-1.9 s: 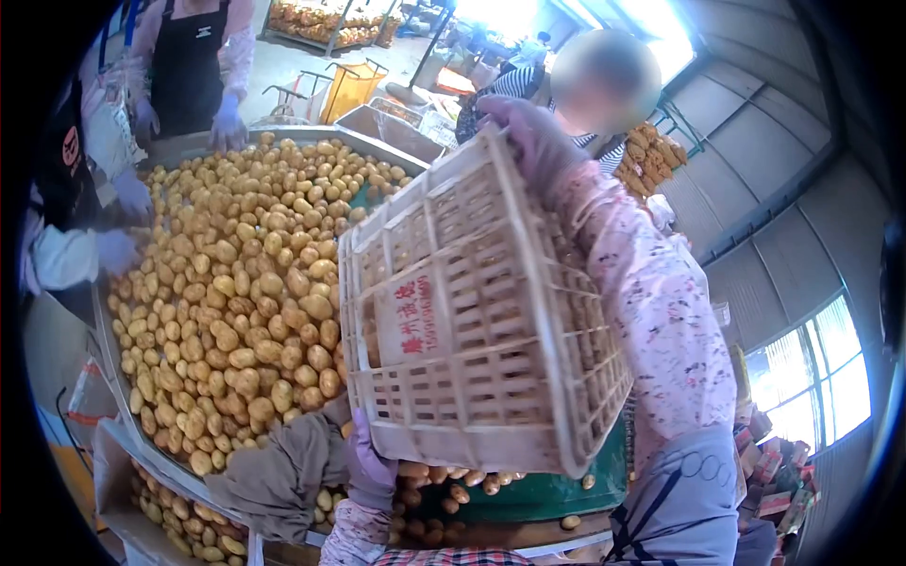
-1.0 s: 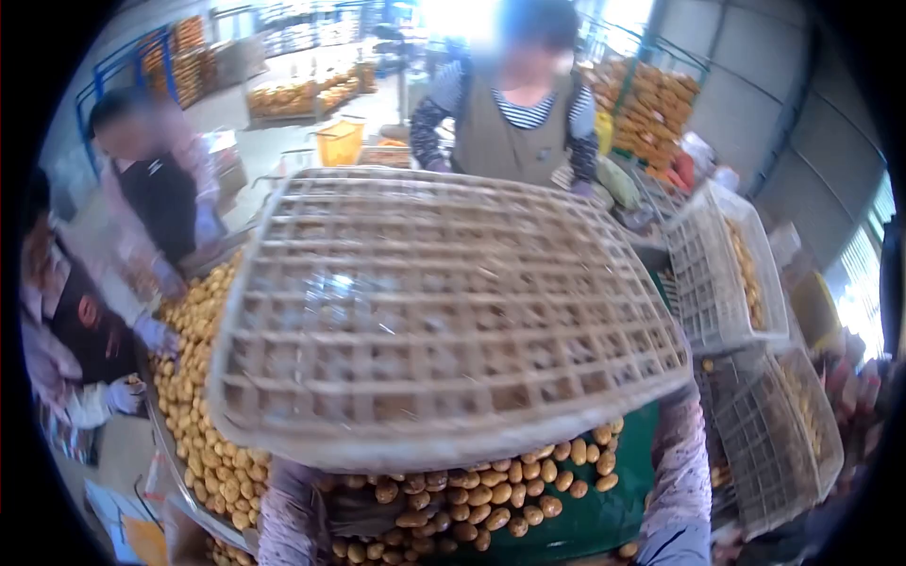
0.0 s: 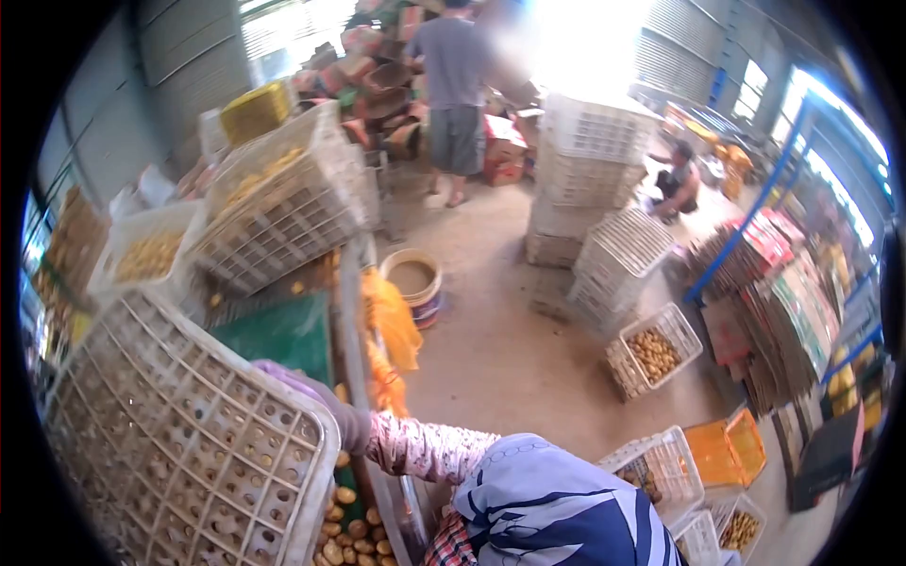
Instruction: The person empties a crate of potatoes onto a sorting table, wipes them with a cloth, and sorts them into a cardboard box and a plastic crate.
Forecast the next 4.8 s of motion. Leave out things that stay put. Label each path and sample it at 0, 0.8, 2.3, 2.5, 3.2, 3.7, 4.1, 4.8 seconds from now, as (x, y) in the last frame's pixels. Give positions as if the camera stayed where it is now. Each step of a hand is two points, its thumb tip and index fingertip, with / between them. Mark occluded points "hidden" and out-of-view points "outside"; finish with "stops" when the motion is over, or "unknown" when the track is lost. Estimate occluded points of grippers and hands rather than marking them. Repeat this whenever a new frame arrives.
white plastic crate with red lettering: (184, 439) (295, 243) (515, 257) (515, 257) (515, 257) (515, 257) (515, 257) hidden
worn white plastic crate with red lettering: (654, 352) (654, 352) (654, 352) (654, 352) (654, 352) (652, 354) (641, 366) (610, 394)
left hand: (192, 464)/(194, 446) (357, 184)/(354, 183) (576, 266)/(575, 262) (594, 289)/(589, 289) (636, 323)/(632, 325) (620, 318)/(617, 319) (625, 323)/(625, 323) (647, 366)/(644, 365)
right hand: (277, 384)/(246, 380) (503, 290)/(483, 290) (612, 342)/(613, 344) (634, 366)/(633, 369) (630, 366)/(619, 370) (627, 365)/(625, 368) (617, 384)/(616, 387) (563, 422)/(559, 422)

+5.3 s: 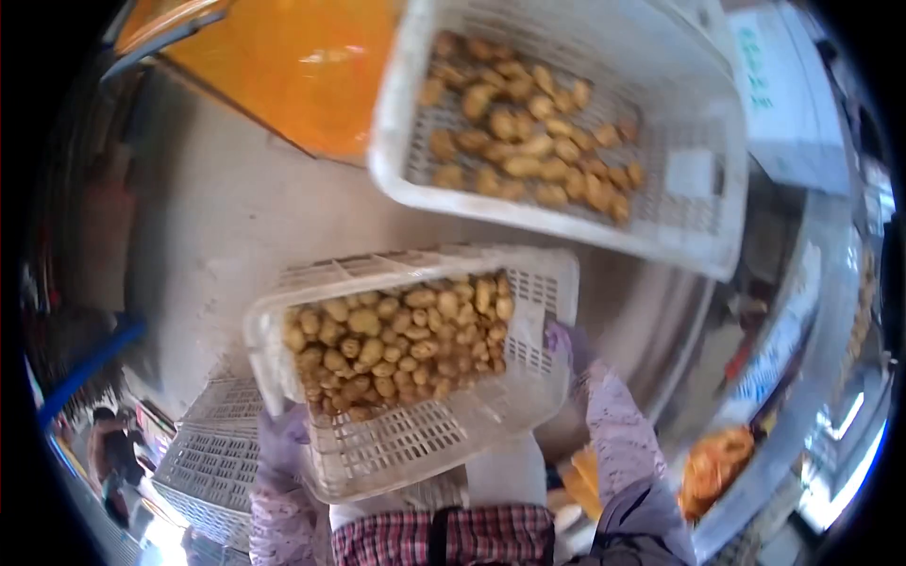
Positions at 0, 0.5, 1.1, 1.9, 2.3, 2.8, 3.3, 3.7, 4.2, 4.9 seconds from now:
worn white plastic crate with red lettering: (413, 365) (730, 458) hidden hidden hidden hidden hidden hidden hidden hidden
left hand: (302, 406)/(301, 406) outside unknown
right hand: (547, 331)/(545, 340) (819, 465)/(803, 479) unknown

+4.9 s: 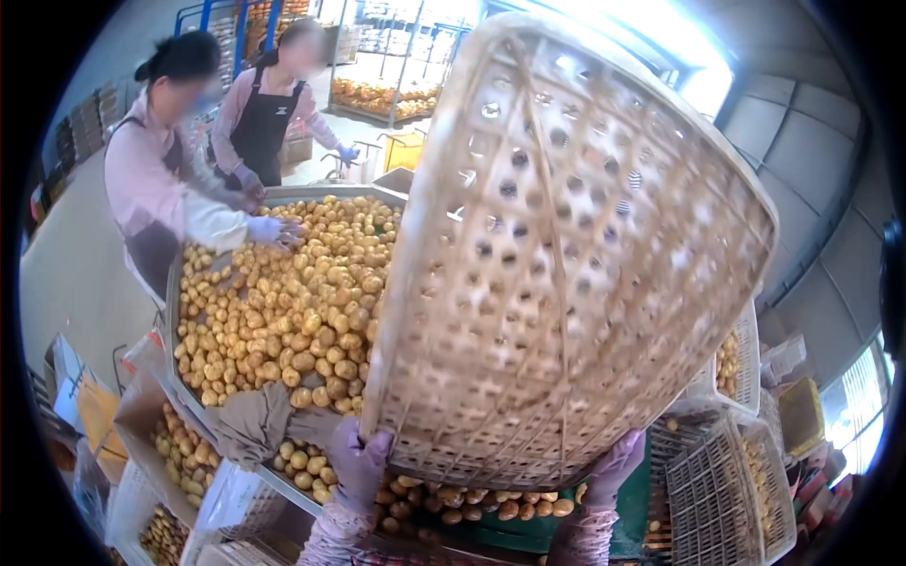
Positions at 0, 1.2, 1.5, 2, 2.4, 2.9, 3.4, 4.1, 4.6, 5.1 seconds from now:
worn white plastic crate with red lettering: (559, 262) (471, 379) (541, 442) (634, 541) outside hidden hidden hidden hidden hidden
left hand: (383, 429)/(375, 431) (391, 471)/(397, 453) (477, 541)/(481, 540) outside outside outside unknown
right hand: (627, 438)/(624, 422) (651, 227)/(661, 232) (778, 268)/(772, 300) (804, 413)/(803, 396) (747, 467)/(742, 468) unknown

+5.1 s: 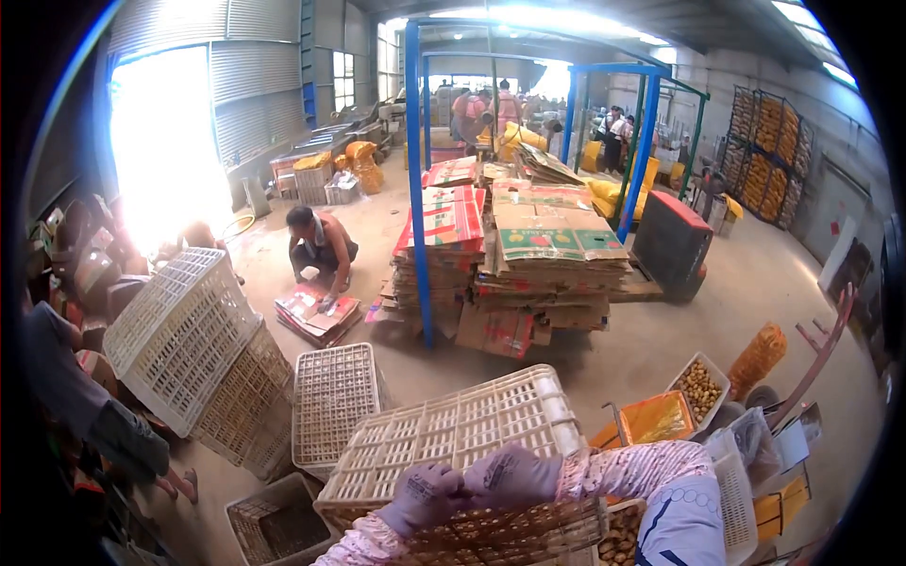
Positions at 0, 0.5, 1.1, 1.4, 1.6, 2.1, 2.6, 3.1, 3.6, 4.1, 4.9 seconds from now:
worn white plastic crate with red lettering: (460, 467) (386, 483) (277, 527) (250, 521) (268, 511) (266, 527) (267, 514) stops
left hand: (475, 504)/(455, 490) (378, 546)/(362, 531) (199, 549)/(181, 532) (169, 544)/(155, 530) (181, 558)/(172, 550) (213, 529)/(209, 522) (218, 520)/(217, 516) (263, 513)/(268, 509) (407, 563)/(409, 562) outside unknown
right hand: (470, 497)/(473, 489) (520, 426)/(525, 424) (369, 528)/(361, 531) (299, 497)/(290, 495) (297, 483)/(290, 481) (266, 503)/(269, 501) (255, 496)/(258, 496) (384, 562)/(377, 557) outside unknown

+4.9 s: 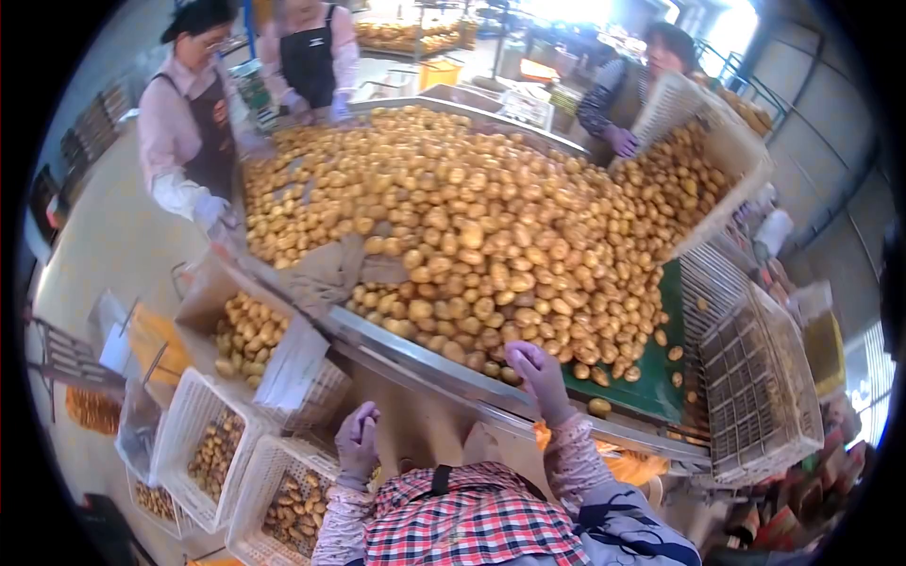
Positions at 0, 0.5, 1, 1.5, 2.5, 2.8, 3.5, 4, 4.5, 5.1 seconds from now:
small dark potato: hidden hidden hidden hidden hidden (559, 361) (390, 305) (392, 319) (337, 322) hidden
left hand: (370, 419)/(371, 405) (393, 324)/(373, 302) (402, 324)/(396, 298) (385, 305)/(371, 274) (429, 313)/(426, 267) (477, 295)/(481, 256) (389, 278)/(410, 288) (394, 311)/(404, 302) (328, 304)/(344, 304) (209, 441)/(216, 433)
right hand: (517, 355)/(510, 348) (577, 310)/(581, 296) (503, 312)/(520, 302) (512, 337)/(543, 322) (471, 357)/(497, 341) (553, 366)/(564, 358) (450, 344)/(459, 329) (472, 337)/(481, 320) (448, 313)/(449, 293) (342, 288)/(336, 266)

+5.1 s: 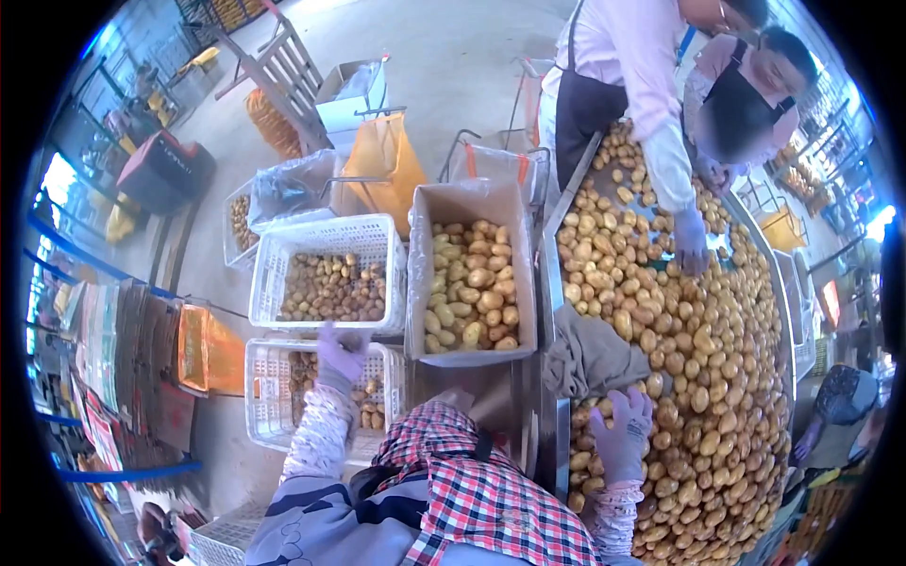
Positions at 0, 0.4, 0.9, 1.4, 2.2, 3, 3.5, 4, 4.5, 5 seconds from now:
gray-brown cloth: (587, 357) (586, 357) (647, 358) (872, 348) (701, 339) (716, 344) (729, 345) stops
dark blemished potato: hidden hidden hidden hidden hidden hidden (715, 419) (699, 409) (697, 416) (700, 417)
left hand: (335, 326)/(349, 329) (424, 263)/(426, 251) (599, 372)/(614, 328) (831, 286)/(833, 284) (697, 347)/(702, 315) (692, 369)/(715, 341) (726, 394)/(730, 412) (709, 385)/(712, 403) (708, 393)/(705, 418) (712, 393)/(708, 417)
right hand: (594, 413)/(613, 394) (596, 387)/(630, 352) (694, 370)/(701, 368) unknown

